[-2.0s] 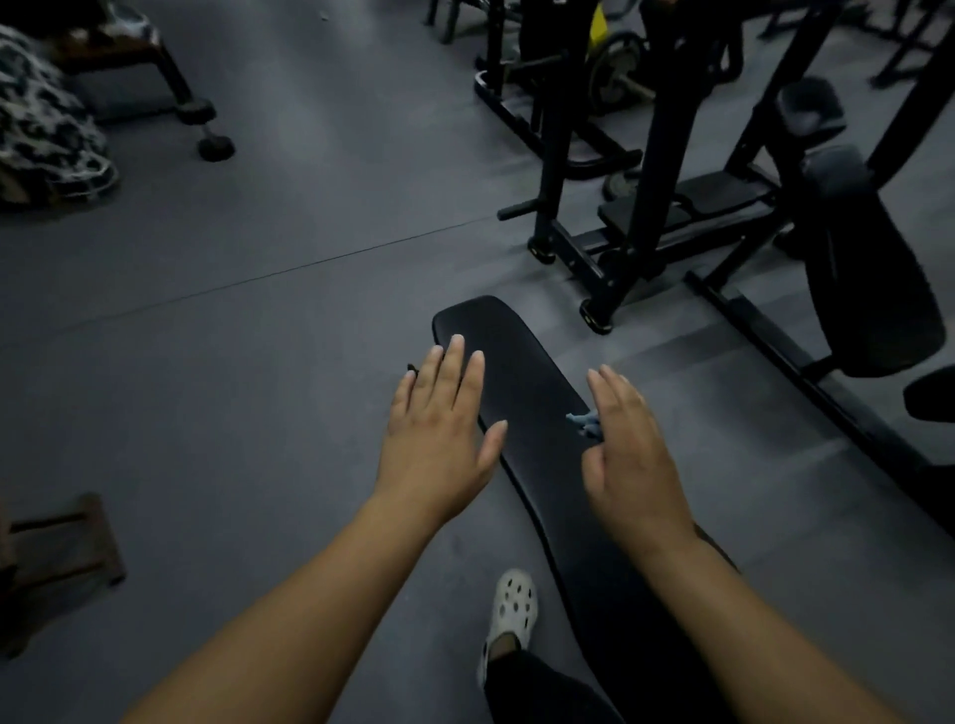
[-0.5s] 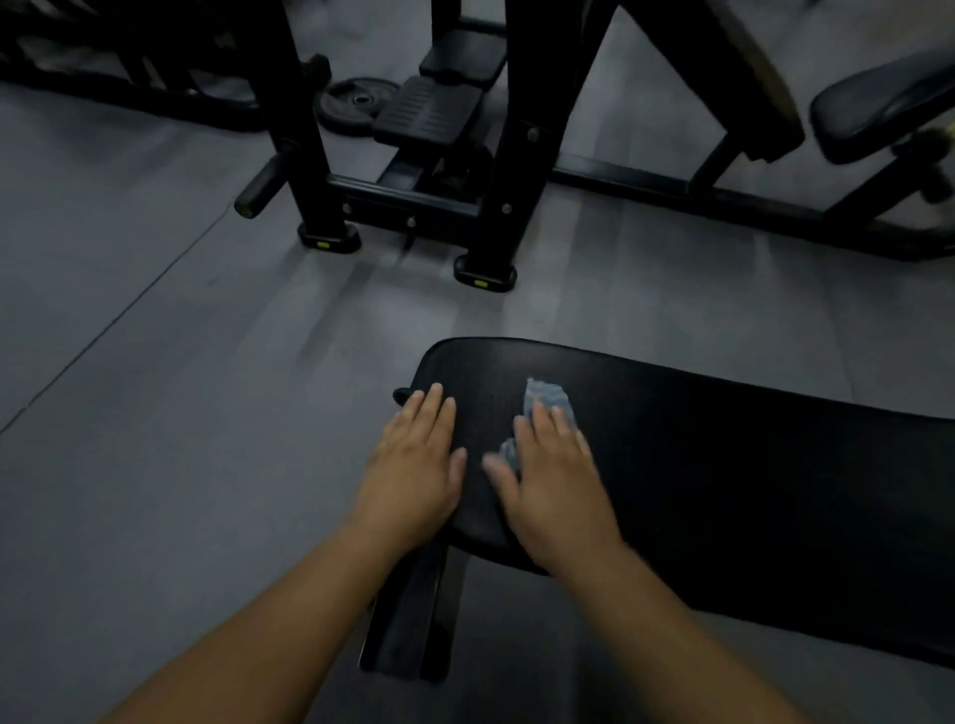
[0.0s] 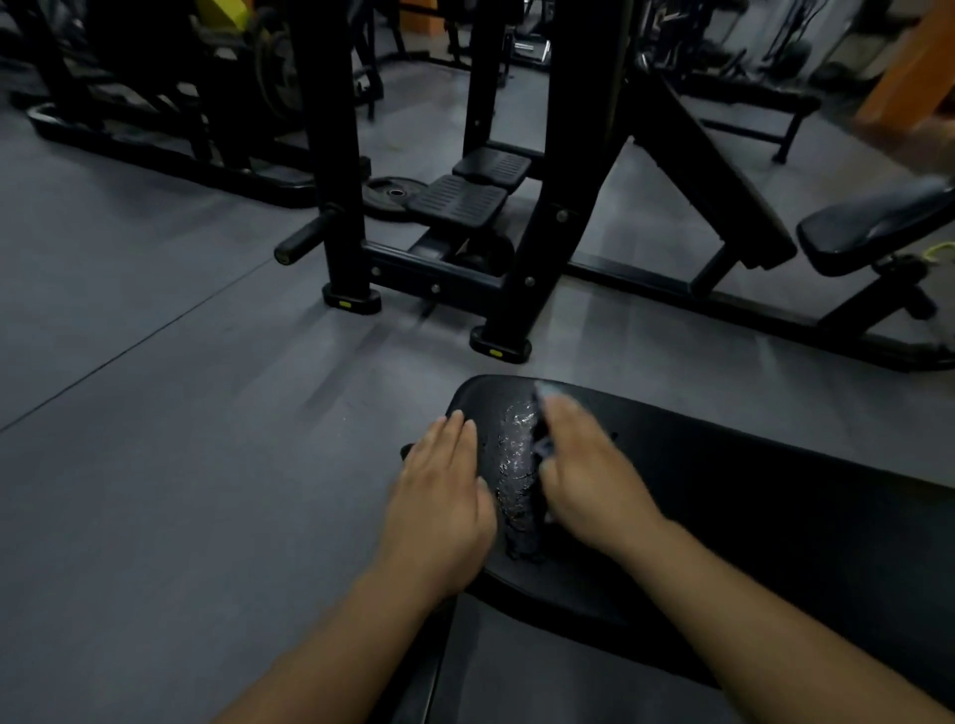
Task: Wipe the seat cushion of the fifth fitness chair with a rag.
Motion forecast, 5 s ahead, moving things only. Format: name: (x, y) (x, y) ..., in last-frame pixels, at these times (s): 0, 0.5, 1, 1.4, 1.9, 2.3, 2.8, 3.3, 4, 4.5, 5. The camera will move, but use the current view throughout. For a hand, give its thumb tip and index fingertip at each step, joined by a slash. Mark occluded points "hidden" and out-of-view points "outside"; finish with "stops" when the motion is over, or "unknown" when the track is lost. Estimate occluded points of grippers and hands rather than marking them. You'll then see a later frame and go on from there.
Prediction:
small blue rag: (545, 425) (524, 390) (552, 508) (606, 448) (652, 427) (689, 456) (705, 483) (805, 470) (887, 485) (908, 559) outside
left hand: (479, 470)/(470, 410) (472, 468)/(466, 411) (518, 479)/(517, 427) (551, 472)/(546, 420) (580, 474)/(571, 425) (620, 491)/(615, 440) (681, 501)/(672, 444) (760, 530)/(741, 471) (839, 556)/(817, 491) (856, 543)/(819, 483) (930, 580)/(889, 515)
right hand: (545, 445)/(543, 388) (512, 419)/(518, 378) (560, 573)/(551, 516) (615, 485)/(599, 447) (650, 457)/(650, 424) (666, 499)/(676, 460) (722, 528)/(697, 479) (810, 505)/(803, 469) (897, 507)/(878, 478) (938, 627)/(875, 561) outside

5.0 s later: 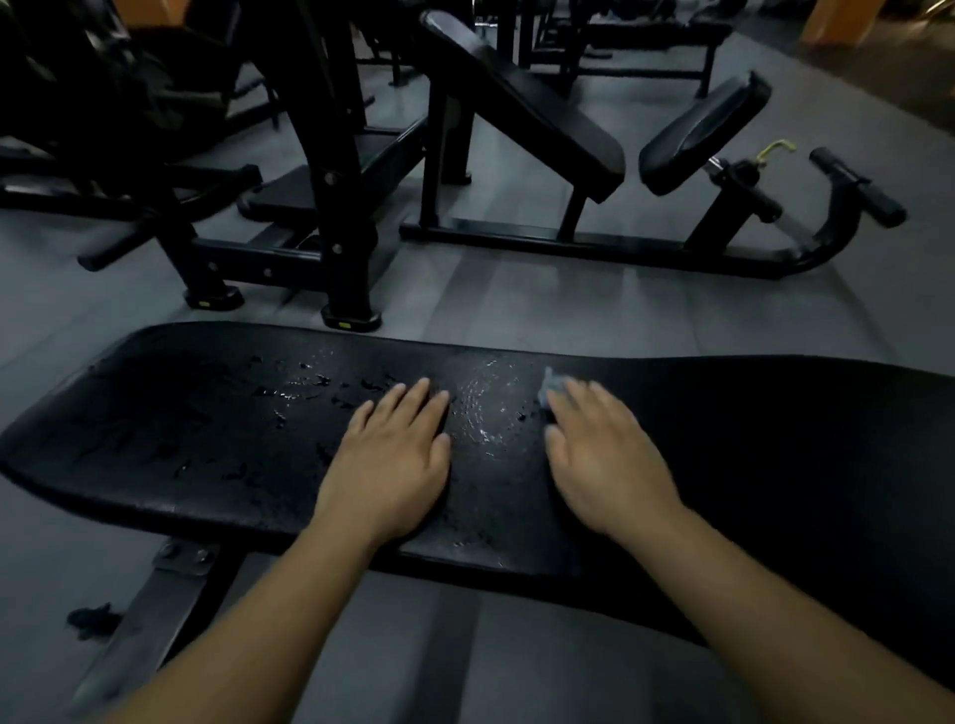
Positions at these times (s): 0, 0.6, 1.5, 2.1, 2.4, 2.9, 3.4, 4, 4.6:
small blue rag: (551, 388) (571, 391) (675, 396) (645, 416) (659, 418) (685, 436) (733, 395) (684, 403) (748, 418)
left hand: (443, 428)/(443, 381) (551, 427)/(545, 386) (605, 435)/(603, 386) (623, 423)/(618, 381) (621, 423)/(618, 382) (640, 418)/(637, 379) (642, 421)/(641, 379) (647, 411)/(649, 370) (655, 419)/(651, 378)
right hand: (559, 424)/(552, 388) (580, 434)/(564, 390) (664, 428)/(673, 387) (667, 458)/(639, 403) (651, 474)/(633, 420) (711, 478)/(694, 426) (734, 427)/(735, 401) (706, 444)/(679, 396) (748, 461)/(739, 422)

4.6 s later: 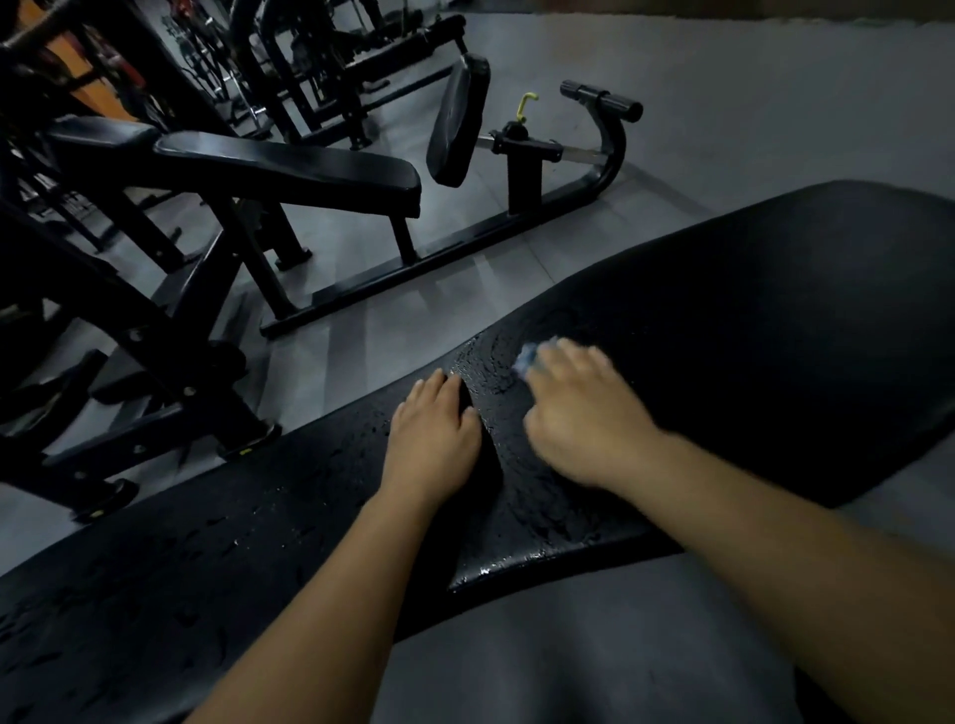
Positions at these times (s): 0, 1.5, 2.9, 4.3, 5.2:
small blue rag: (527, 360) (596, 329) (609, 324) (626, 287) (759, 207)
left hand: (466, 401)/(455, 366) (530, 389)/(520, 355) (579, 362)/(554, 324) (668, 352)/(629, 321) (688, 297)/(663, 255)
right hand: (535, 397)/(532, 364) (609, 363)/(597, 326) (659, 345)/(617, 323) (667, 307)/(637, 285) (767, 225)/(753, 206)

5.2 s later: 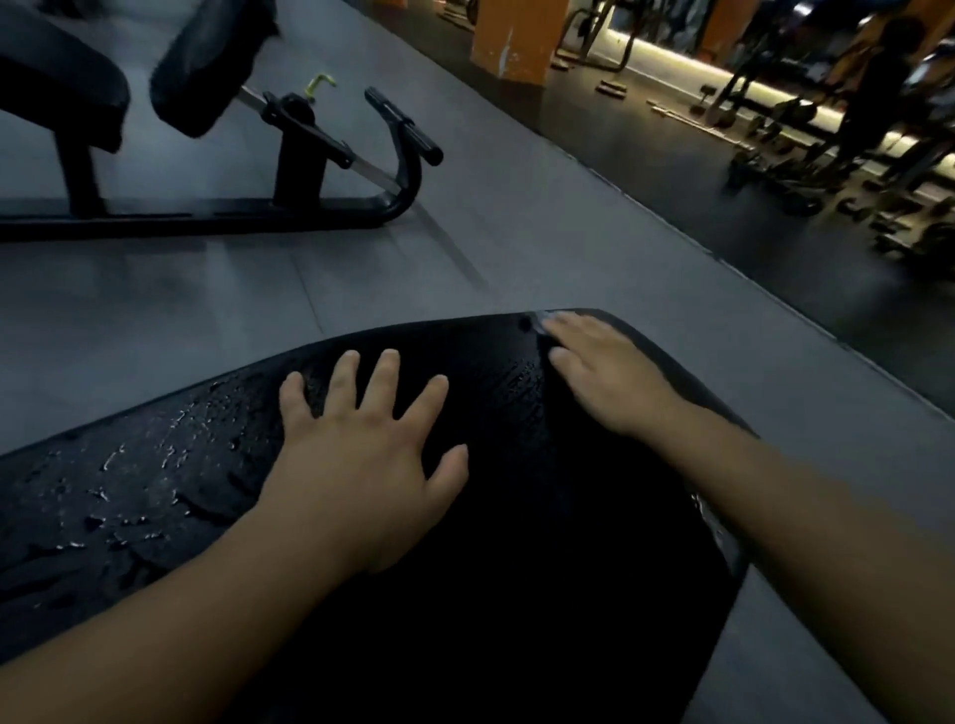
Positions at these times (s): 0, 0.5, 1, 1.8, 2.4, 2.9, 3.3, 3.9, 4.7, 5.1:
small blue rag: (546, 321) (499, 360) (656, 428) (622, 386) (600, 395) (627, 458) (598, 461) (548, 346) (494, 368) (519, 434)
left hand: (466, 440)/(443, 357) (453, 405)/(433, 355) (630, 447)/(586, 389) (605, 447)/(565, 392) (652, 518)/(569, 433) (639, 516)/(563, 439) (595, 512)/(560, 462) (556, 499)/(501, 437) (494, 523)/(426, 445) (441, 529)/(373, 466)
right hand: (551, 345)/(539, 316) (526, 405)/(487, 359) (712, 473)/(656, 435) (664, 426)/(611, 386) (639, 454)/(578, 395) (686, 528)/(615, 464) (663, 532)/(584, 471) (556, 363)/(535, 329) (523, 385)/(488, 362) (557, 451)/(501, 430)

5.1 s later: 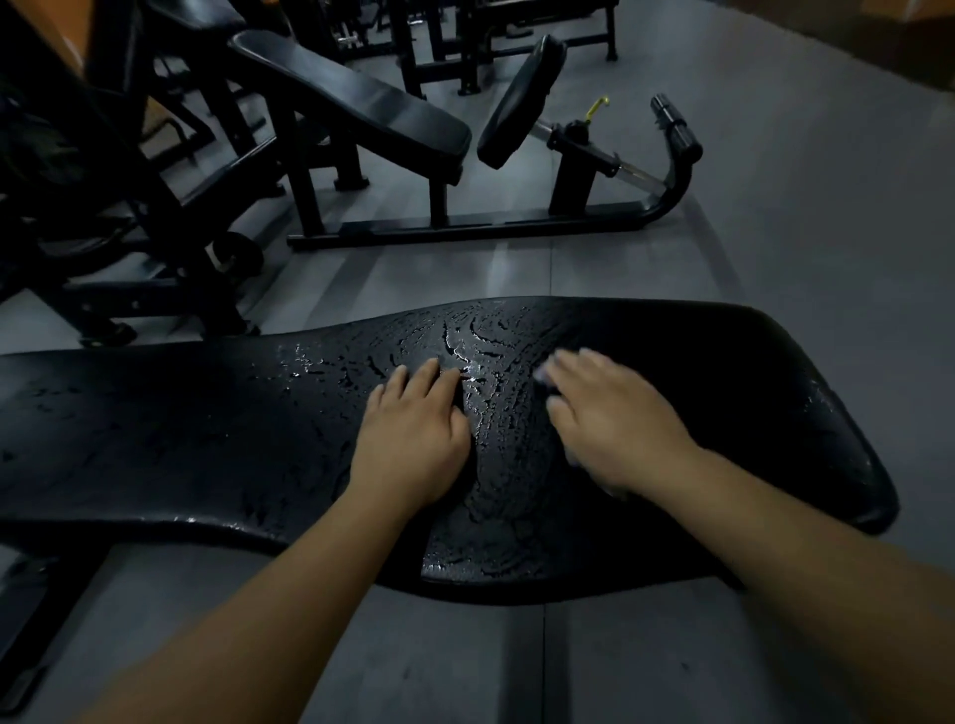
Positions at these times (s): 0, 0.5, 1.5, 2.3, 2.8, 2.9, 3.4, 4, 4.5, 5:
small blue rag: (543, 375) (482, 345) (445, 400) (396, 377) (395, 321) (355, 335) (250, 433) (323, 417) (194, 398) (188, 388)
left hand: (457, 407)/(452, 371) (455, 403)/(451, 360) (341, 395)/(391, 359) (303, 403)/(327, 358) (284, 391)/(291, 350) (277, 396)/(287, 354) (233, 406)/(256, 368) (191, 422)/(207, 377) (142, 417)/(192, 374) (97, 422)/(147, 378)
right hand: (556, 389)/(543, 374) (482, 368)/(476, 350) (440, 449)/(448, 396) (382, 422)/(402, 373) (386, 345)/(399, 309) (335, 366)/(354, 327) (228, 496)/(242, 440) (284, 355)/(312, 333) (172, 440)/(200, 403) (185, 421)/(191, 382)

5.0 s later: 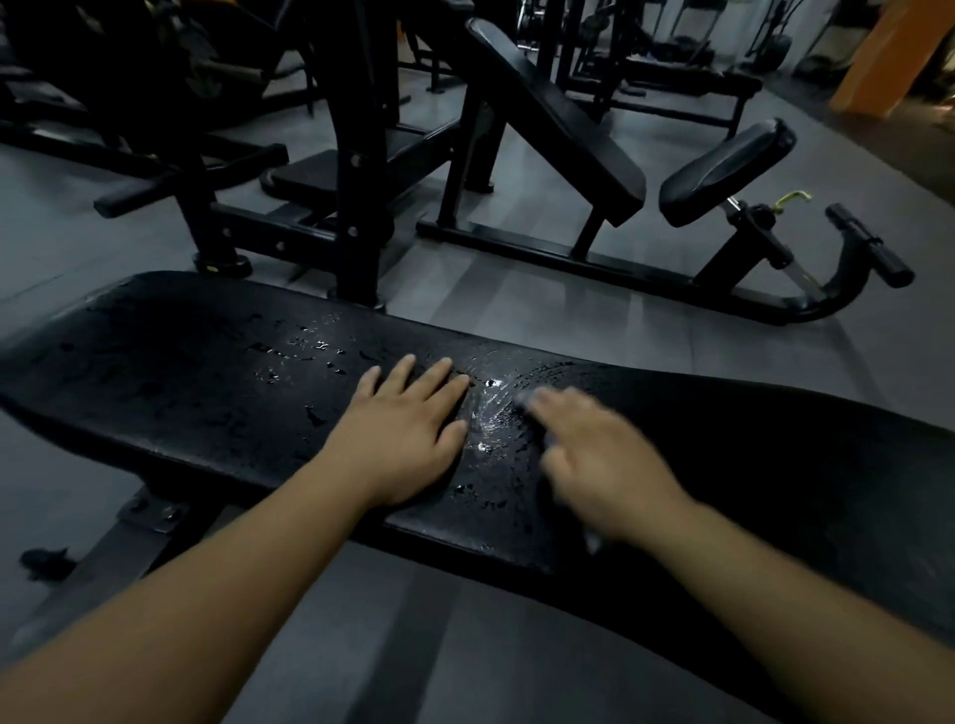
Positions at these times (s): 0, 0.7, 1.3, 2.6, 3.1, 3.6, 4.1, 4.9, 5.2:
small blue rag: (528, 402) (472, 460) (456, 370) (262, 321) (304, 348) (102, 329) (223, 311) (337, 467) (383, 394)
left hand: (461, 421)/(464, 371) (430, 384)/(434, 349) (516, 431)/(510, 384) (336, 355)/(328, 317) (339, 411)/(355, 362) (175, 350)/(171, 315) (262, 351)/(275, 313) (357, 397)/(375, 340) (318, 385)/(330, 339)
right hand: (554, 448)/(527, 394) (483, 407)/(470, 356) (533, 429)/(534, 383) (381, 384)/(392, 339) (376, 384)/(387, 340) (288, 389)/(296, 343) (281, 387)/(289, 339) (319, 326)/(330, 299) (371, 369)/(384, 347)

